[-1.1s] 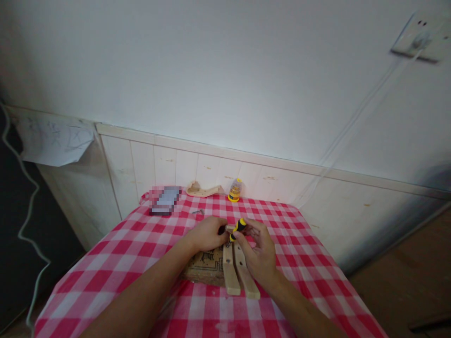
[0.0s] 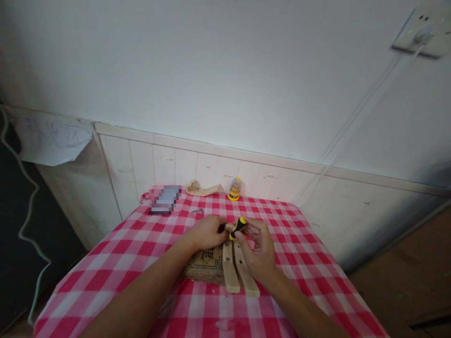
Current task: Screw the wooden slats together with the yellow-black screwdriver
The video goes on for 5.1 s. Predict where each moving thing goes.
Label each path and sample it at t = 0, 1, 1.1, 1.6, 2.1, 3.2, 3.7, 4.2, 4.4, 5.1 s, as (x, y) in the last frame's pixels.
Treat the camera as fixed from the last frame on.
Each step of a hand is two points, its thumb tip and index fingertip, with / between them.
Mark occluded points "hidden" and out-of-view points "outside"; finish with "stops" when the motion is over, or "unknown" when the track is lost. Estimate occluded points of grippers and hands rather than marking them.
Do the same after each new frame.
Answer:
yellow-black screwdriver: (237, 229) (243, 235) (243, 235) (239, 237) (237, 240) (239, 237) (242, 226) (237, 225) stops
right hand: (239, 232)/(243, 218) (243, 236)/(251, 222) (242, 237)/(251, 222) (240, 238)/(247, 223) (237, 241)/(239, 223) (233, 238)/(244, 222) (240, 226)/(249, 211) (236, 229)/(242, 211) (238, 231)/(239, 213) (235, 230)/(242, 215)

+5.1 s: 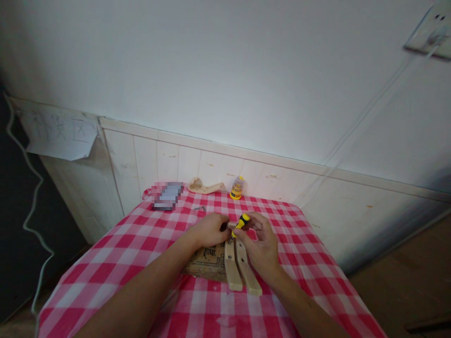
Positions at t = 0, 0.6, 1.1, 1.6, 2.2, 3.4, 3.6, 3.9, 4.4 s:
yellow-black screwdriver: (240, 225) (239, 226) (240, 225) (239, 226) (244, 233) (241, 237) (242, 238) (245, 235) (243, 226)
right hand: (237, 228)/(245, 213) (238, 230)/(242, 213) (240, 229)/(243, 212) (238, 229)/(243, 212) (243, 233)/(251, 218) (235, 237)/(245, 222) (235, 238)/(246, 222) (239, 233)/(250, 219) (241, 226)/(248, 212)

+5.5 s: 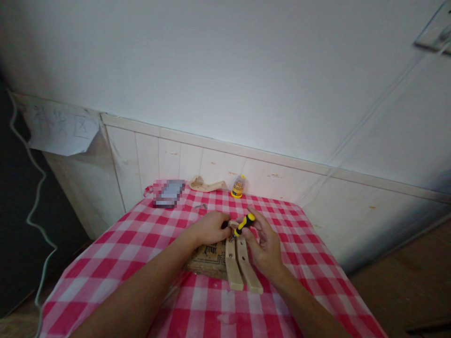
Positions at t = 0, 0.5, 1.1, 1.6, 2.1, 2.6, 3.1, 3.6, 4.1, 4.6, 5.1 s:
yellow-black screwdriver: (244, 224) (242, 226) (243, 227) (245, 235) (244, 235) (242, 236) (243, 235) (250, 226) (244, 224) stops
right hand: (244, 227)/(247, 207) (240, 227)/(243, 211) (238, 228)/(245, 214) (242, 234)/(249, 217) (245, 235)/(247, 211) (239, 237)/(242, 218) (235, 235)/(244, 219) (243, 226)/(253, 212) (240, 225)/(248, 207) (245, 226)/(244, 210) (240, 226)/(244, 212)

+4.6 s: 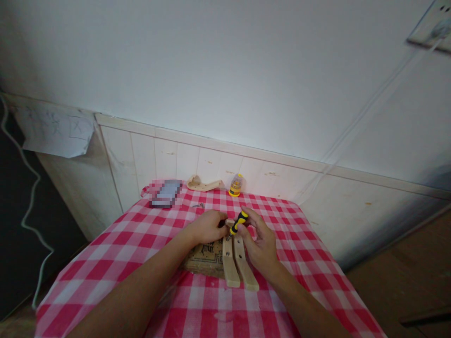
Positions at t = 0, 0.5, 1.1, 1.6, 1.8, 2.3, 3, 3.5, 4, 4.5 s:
yellow-black screwdriver: (238, 223) (238, 224) (239, 226) (242, 230) (241, 232) stops
right hand: (241, 224)/(240, 208) (236, 224)/(240, 210) (239, 226)/(242, 211) (242, 228)/(247, 211) (241, 230)/(244, 213) (242, 231)/(244, 211) (244, 233)/(244, 212) (244, 233)/(243, 213) (237, 233)/(241, 218) (236, 232)/(244, 220)

